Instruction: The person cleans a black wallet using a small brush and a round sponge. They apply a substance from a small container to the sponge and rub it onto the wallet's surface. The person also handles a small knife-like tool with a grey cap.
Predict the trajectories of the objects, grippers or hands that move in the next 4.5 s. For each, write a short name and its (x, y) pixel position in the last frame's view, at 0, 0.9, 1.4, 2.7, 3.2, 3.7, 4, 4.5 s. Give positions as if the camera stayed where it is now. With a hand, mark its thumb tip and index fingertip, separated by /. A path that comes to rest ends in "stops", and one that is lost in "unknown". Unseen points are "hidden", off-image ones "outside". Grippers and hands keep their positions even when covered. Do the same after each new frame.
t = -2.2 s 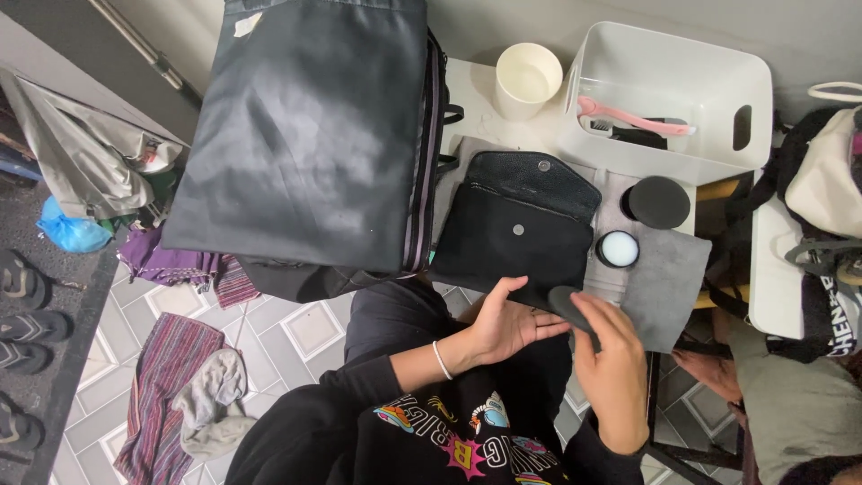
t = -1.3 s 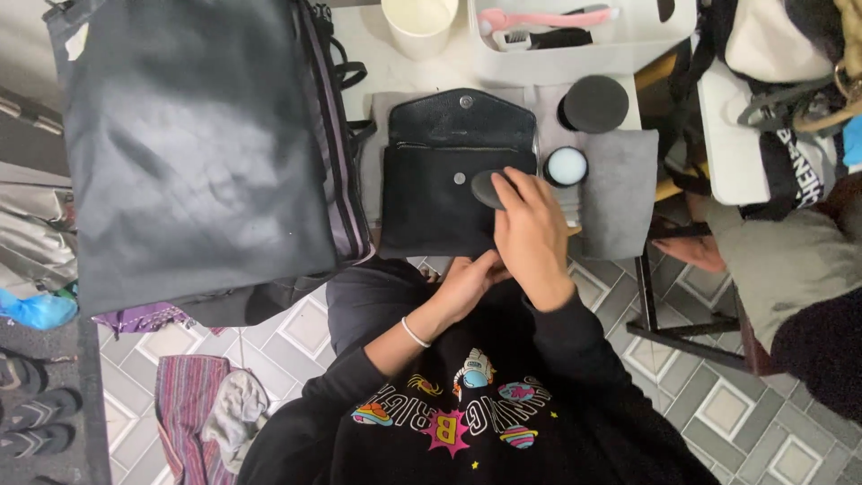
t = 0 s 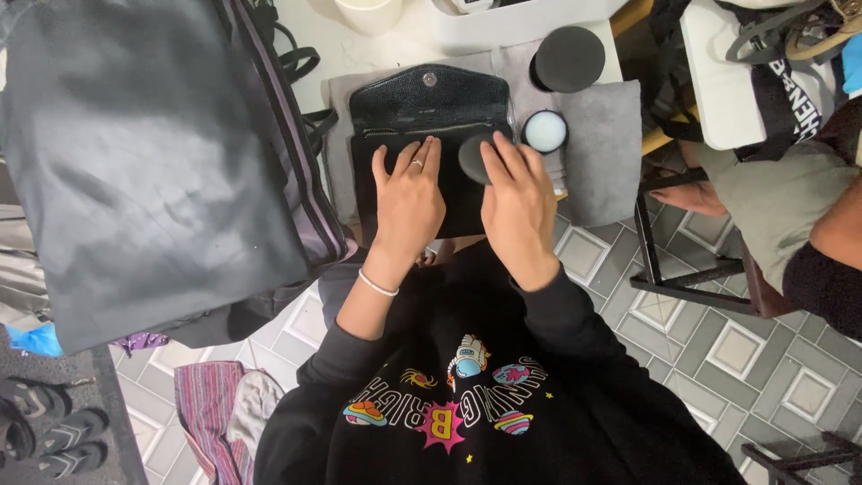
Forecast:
round black sponge: (478, 158) (448, 172) (424, 161) (423, 165) (478, 206) (405, 196) (403, 193) (403, 222)
left hand: (419, 184)/(434, 144) (392, 182)/(391, 138) (394, 185)/(373, 140) (401, 184)/(352, 153) (421, 187)/(374, 156) (359, 184)/(329, 147) (355, 187)/(329, 148) (355, 190)/(346, 149)
right hand: (496, 174)/(484, 148) (458, 185)/(447, 166) (431, 175)/(423, 154) (436, 174)/(418, 161) (486, 217)/(479, 200) (415, 201)/(396, 186) (419, 204)/(395, 184) (417, 230)/(399, 217)

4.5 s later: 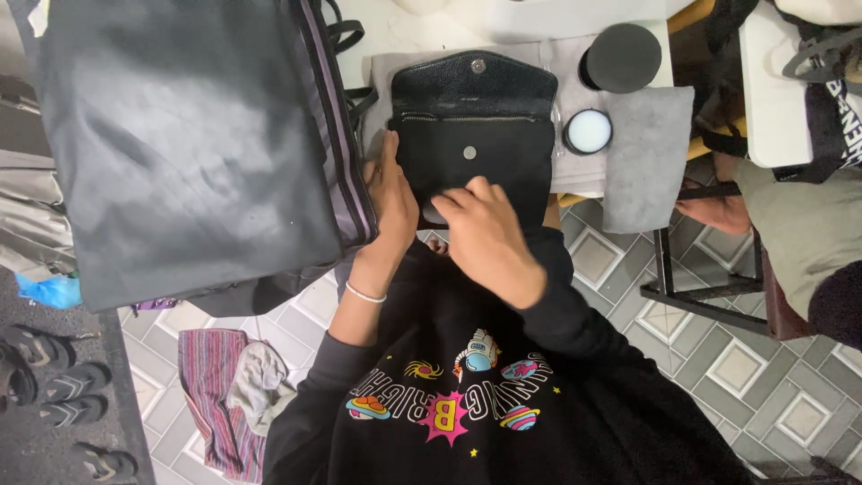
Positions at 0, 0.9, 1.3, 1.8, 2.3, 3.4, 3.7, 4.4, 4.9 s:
round black sponge: (439, 210) (496, 181) (480, 185) (446, 186) (430, 183) (426, 197) (438, 219) (464, 210) (432, 177)
left hand: (393, 172)/(390, 130) (429, 237)/(431, 216) (397, 232)/(406, 246) (393, 208)/(429, 189) (383, 213)/(428, 195) (377, 208)/(436, 195) (373, 211)/(428, 194) (383, 202)/(437, 189) (381, 207)/(436, 191)
right hand: (452, 220)/(436, 205) (506, 193)/(490, 171) (488, 200)/(471, 178) (464, 200)/(439, 179) (454, 196)/(422, 173) (449, 216)/(413, 192) (456, 235)/(429, 216) (482, 225)/(454, 204) (451, 193)/(420, 169)

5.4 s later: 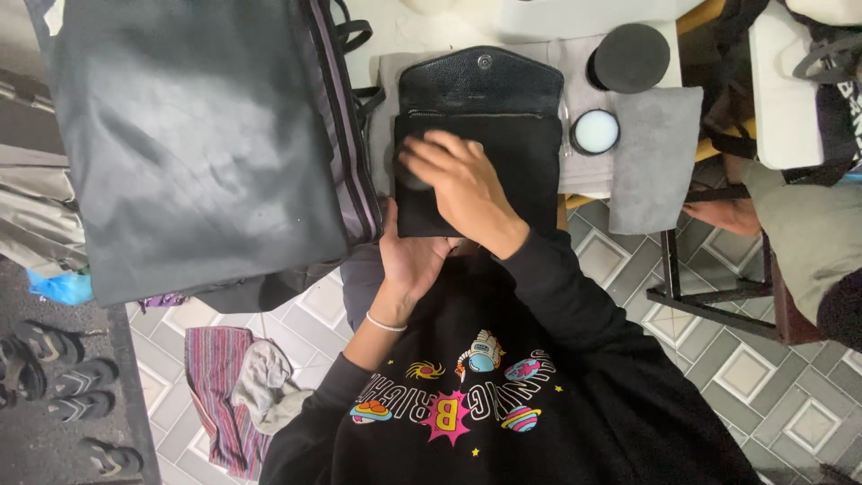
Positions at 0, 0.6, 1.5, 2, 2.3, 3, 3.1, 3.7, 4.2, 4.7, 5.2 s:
round black sponge: (415, 166) (428, 183) (447, 240) (468, 197) (488, 194) (436, 226) (451, 209) (483, 145) (411, 187) (510, 163) (444, 206)
left hand: (398, 208)/(444, 193) (397, 209)/(443, 192) (388, 202)/(442, 188) (385, 198)/(438, 179) (395, 194)/(445, 179) (396, 212)/(442, 199) (395, 205)/(447, 192) (390, 196)/(445, 179) (392, 202)/(448, 186) (386, 196)/(439, 176) (387, 202)/(444, 186)
right hand: (437, 176)/(406, 161) (451, 190)/(415, 179) (486, 239)/(433, 230) (500, 210)/(460, 189) (504, 209)/(479, 188) (458, 241)/(425, 222) (470, 225)/(444, 201) (482, 172)/(487, 134) (427, 199)/(407, 181) (530, 169)/(515, 151) (448, 206)/(444, 190)

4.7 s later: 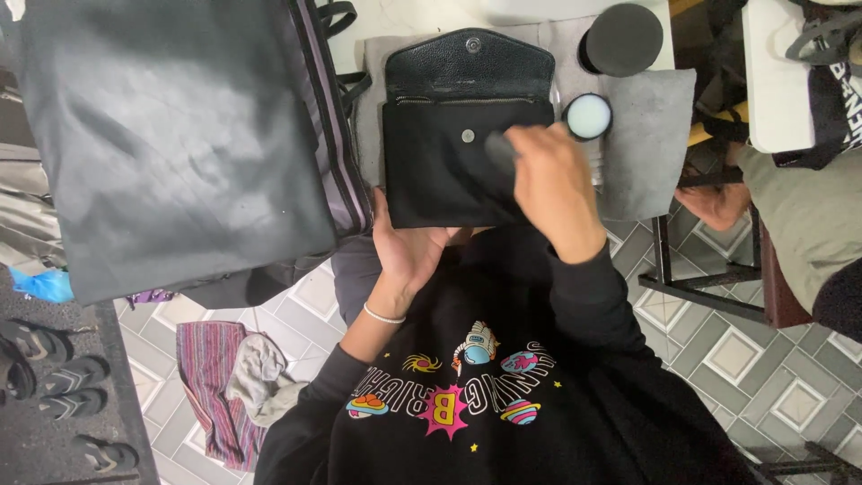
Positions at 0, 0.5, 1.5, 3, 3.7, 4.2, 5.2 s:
round black sponge: (501, 150) (434, 194) (459, 155) (478, 169) (496, 184) (515, 214) (544, 242)
left hand: (374, 185)/(429, 163) (376, 191)/(434, 174) (378, 184)/(440, 168) (380, 191)/(426, 170) (474, 184)/(524, 181) (465, 179)/(533, 200) (467, 176)/(536, 185)
right hand: (521, 155)/(506, 137) (438, 195)/(434, 178) (462, 164)/(467, 148) (506, 186)/(471, 166) (521, 205)/(488, 174) (539, 234)/(508, 198) (566, 264)/(538, 227)

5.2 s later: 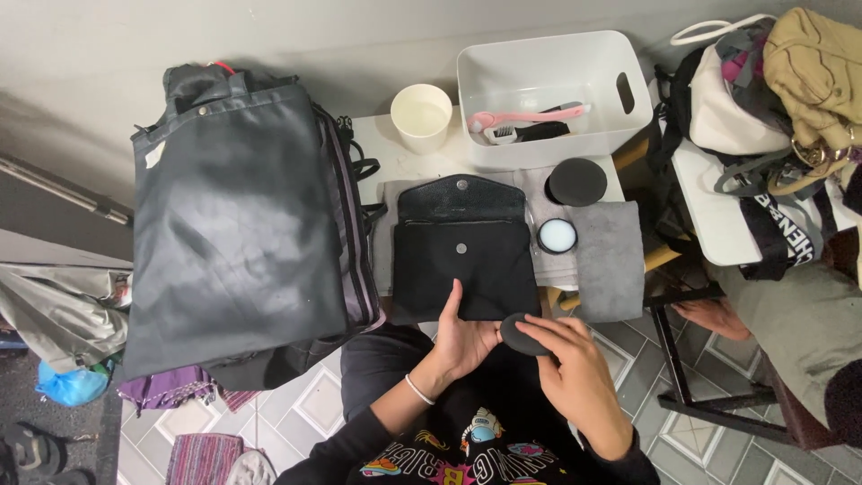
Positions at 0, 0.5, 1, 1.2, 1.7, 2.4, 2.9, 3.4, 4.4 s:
round black sponge: (524, 334) (509, 314) (500, 251) (493, 283) (486, 249) (474, 262) (478, 246) (469, 232) (450, 237)
left hand: (458, 279)/(516, 287) (465, 288)/(508, 287) (459, 282)/(509, 280) (459, 282)/(506, 280) (454, 281)/(506, 279) (445, 280)/(502, 277) (442, 279)/(504, 275) (481, 306)/(501, 303) (486, 306)/(494, 306)
right hand: (546, 355)/(517, 321) (528, 328)/(508, 306) (514, 265)/(502, 240) (512, 293)/(495, 276) (495, 262)/(488, 240) (486, 277)/(479, 255) (486, 266)/(485, 239) (474, 253)/(477, 226) (455, 259)/(460, 236)

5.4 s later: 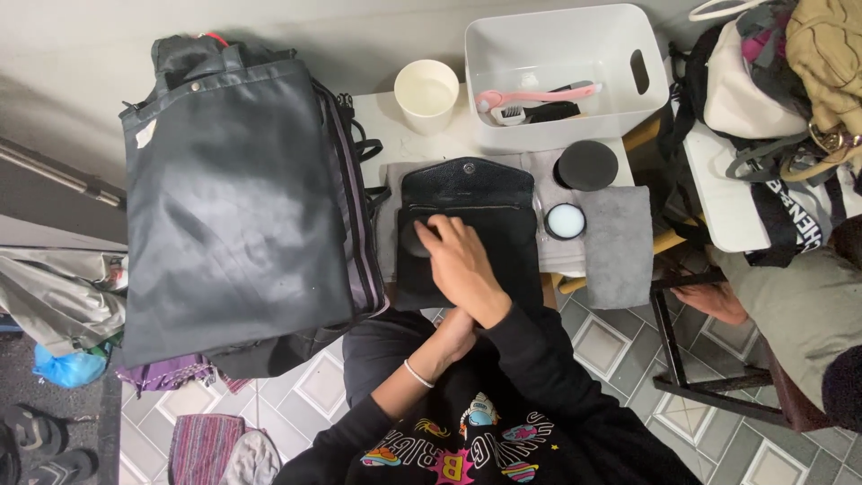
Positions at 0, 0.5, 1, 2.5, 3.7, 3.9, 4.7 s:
round black sponge: (418, 237) (414, 231) (410, 273) (518, 276) (532, 276) (521, 307) (532, 309)
left hand: (491, 281)/(494, 284) (401, 287)/(423, 276) (386, 289)/(423, 275) (440, 299)/(472, 293) (496, 312)/(504, 312) stops
right hand: (436, 256)/(419, 228) (433, 244)/(403, 222) (436, 281)/(406, 267) (525, 286)/(519, 258) (534, 287)/(538, 270) (520, 317)/(528, 303) (522, 323)/(528, 304)

